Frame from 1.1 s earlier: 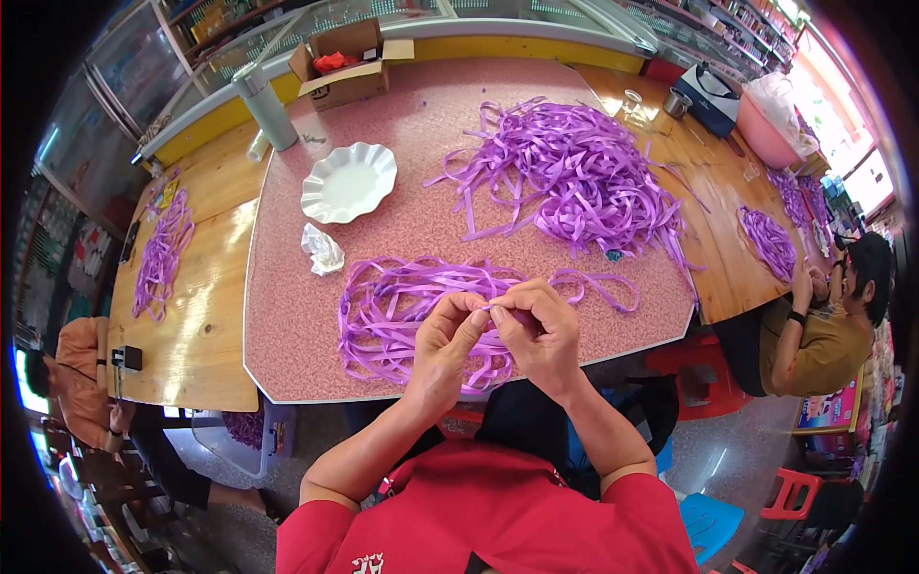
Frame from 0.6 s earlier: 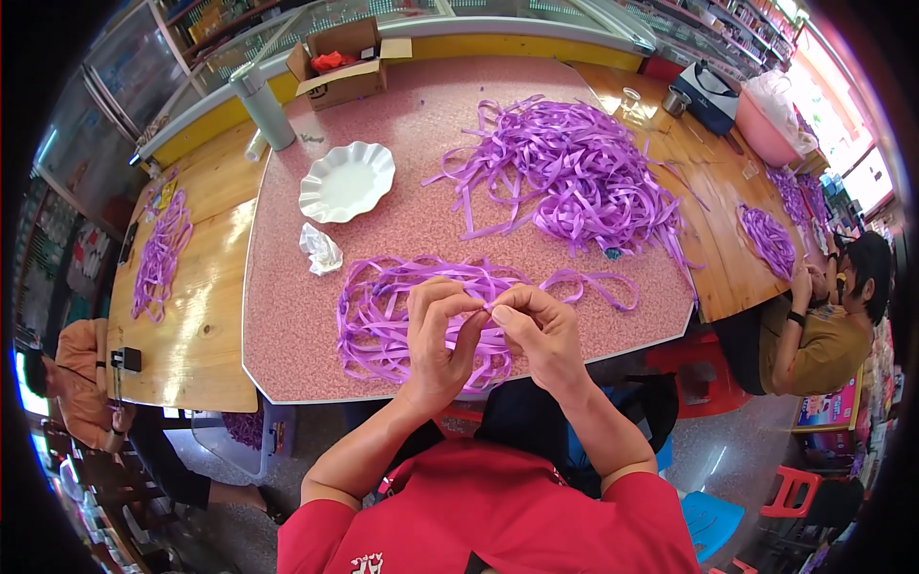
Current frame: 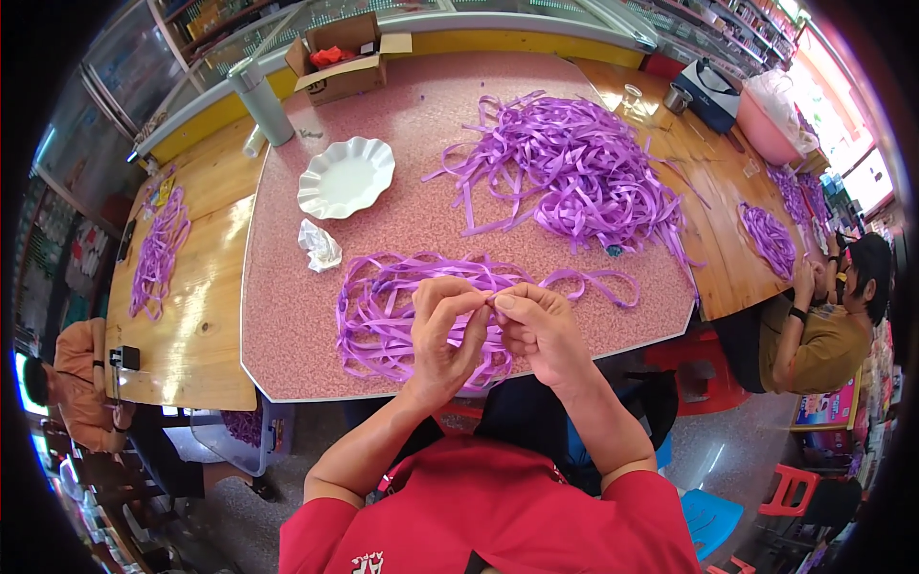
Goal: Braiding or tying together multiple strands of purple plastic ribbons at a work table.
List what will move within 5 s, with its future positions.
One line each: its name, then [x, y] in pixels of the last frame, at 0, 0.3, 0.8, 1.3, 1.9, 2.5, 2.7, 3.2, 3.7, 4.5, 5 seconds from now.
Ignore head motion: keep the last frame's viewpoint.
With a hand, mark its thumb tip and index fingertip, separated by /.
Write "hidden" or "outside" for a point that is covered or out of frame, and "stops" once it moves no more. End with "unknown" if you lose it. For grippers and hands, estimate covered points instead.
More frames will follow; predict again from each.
right hand: [505, 299]/[497, 301] [508, 301]/[494, 305] [507, 300]/[499, 306] [512, 301]/[503, 305] [509, 312]/[507, 305] [514, 312]/[510, 309] [511, 306]/[507, 303] [502, 309]/[498, 303] [502, 307]/[499, 305] [504, 320]/[498, 305] [507, 319]/[499, 304]

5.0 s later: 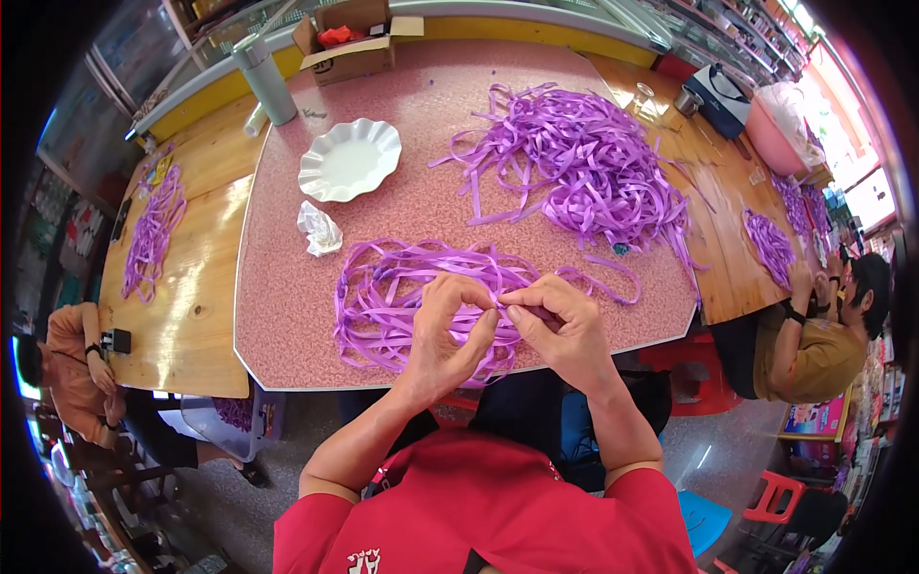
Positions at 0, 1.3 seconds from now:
left hand: [489, 314]/[484, 307] [493, 332]/[505, 305]
right hand: [514, 313]/[506, 298] [514, 324]/[514, 319]

